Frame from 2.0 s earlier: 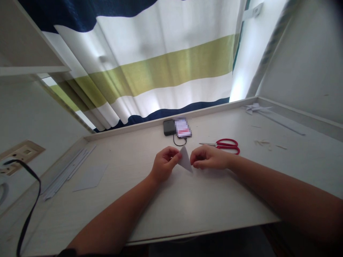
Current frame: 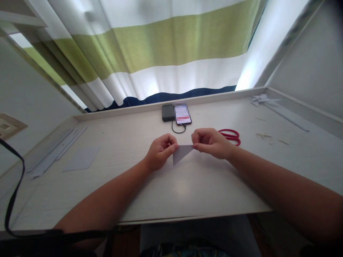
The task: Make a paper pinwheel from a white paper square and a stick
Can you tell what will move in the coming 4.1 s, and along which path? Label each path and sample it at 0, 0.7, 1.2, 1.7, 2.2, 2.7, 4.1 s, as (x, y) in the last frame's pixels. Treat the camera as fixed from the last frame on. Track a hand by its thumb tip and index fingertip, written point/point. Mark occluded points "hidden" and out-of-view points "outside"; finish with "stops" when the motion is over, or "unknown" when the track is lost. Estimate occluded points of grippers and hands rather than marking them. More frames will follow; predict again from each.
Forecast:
folded white paper square: (181, 152) (178, 149) (180, 142) (180, 141) (177, 142) (164, 133) (161, 141)
red-handled scissors: (225, 136) (225, 136) (225, 136) (219, 136) (216, 137) (193, 137) (191, 147)
left hand: (179, 145)/(175, 147) (177, 142)/(173, 144) (179, 144)/(175, 143) (176, 141)/(173, 141) (175, 140)/(173, 137) (159, 129)/(159, 130) (167, 137)/(160, 138)
right hand: (193, 147)/(199, 147) (190, 150)/(192, 149) (192, 138)/(195, 144) (220, 138)/(223, 137) (217, 137)/(221, 137) (190, 145)/(190, 141) (183, 157)/(191, 150)

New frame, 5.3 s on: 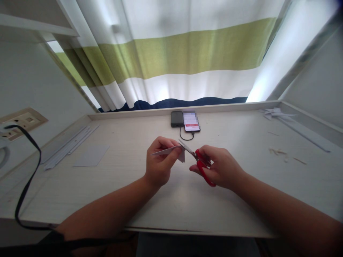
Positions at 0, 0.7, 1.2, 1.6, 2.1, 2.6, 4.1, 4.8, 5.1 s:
folded white paper square: (175, 152) (175, 152) (172, 151) (171, 151) (171, 151) (173, 151) (183, 154) stops
red-handled scissors: (198, 160) (199, 159) (197, 160) (196, 159) (196, 159) (204, 145) (227, 139) (226, 140) (230, 142)
left hand: (181, 149)/(174, 150) (179, 150)/(174, 150) (181, 149)/(174, 148) (181, 148)/(174, 149) (181, 148)/(175, 149) (183, 148)/(175, 149) (178, 146)/(186, 139) stops
right hand: (191, 170)/(199, 162) (191, 168)/(201, 163) (190, 168)/(200, 164) (189, 167)/(199, 164) (189, 166)/(199, 164) (197, 151)/(204, 150) (228, 140)/(232, 140) (226, 139)/(231, 138) (202, 149)/(204, 134)

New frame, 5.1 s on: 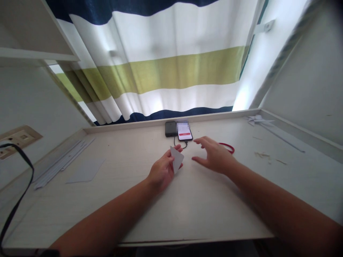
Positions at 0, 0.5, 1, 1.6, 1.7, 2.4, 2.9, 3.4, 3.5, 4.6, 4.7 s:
folded white paper square: (177, 159) (180, 156) (182, 160) (185, 159) (185, 159) (186, 155) (185, 155) (185, 157) (185, 157) (189, 168) (189, 168)
left hand: (175, 156)/(179, 146) (183, 160)/(182, 145) (187, 167)/(182, 148) (188, 170)/(185, 153) (187, 167)/(185, 153) (182, 160)/(185, 156) (183, 161)/(185, 155) (185, 165)/(187, 156) (184, 164)/(187, 156) (179, 155)/(185, 158) (180, 157)/(185, 158)
right hand: (195, 157)/(195, 142) (180, 175)/(180, 145) (180, 176)/(178, 148) (187, 174)/(180, 148) (188, 173)/(180, 147) (193, 161)/(186, 144) (193, 159)/(185, 146) (189, 162)/(184, 149) (189, 161)/(184, 150) (190, 163)/(189, 162) (189, 164)/(189, 164)

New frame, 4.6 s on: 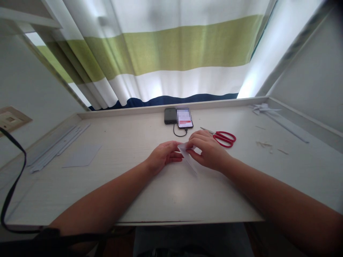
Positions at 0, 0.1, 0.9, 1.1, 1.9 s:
folded white paper square: (188, 156) (188, 156) (185, 149) (185, 148) (191, 155)
left hand: (178, 143)/(184, 146) (179, 144)/(185, 145) (173, 142)/(174, 140) (168, 139)/(169, 136) (187, 157)/(188, 148)
right hand: (189, 150)/(188, 150) (189, 151)/(188, 151) (196, 148)/(196, 149) (197, 146)/(198, 147) (190, 152)/(192, 149)

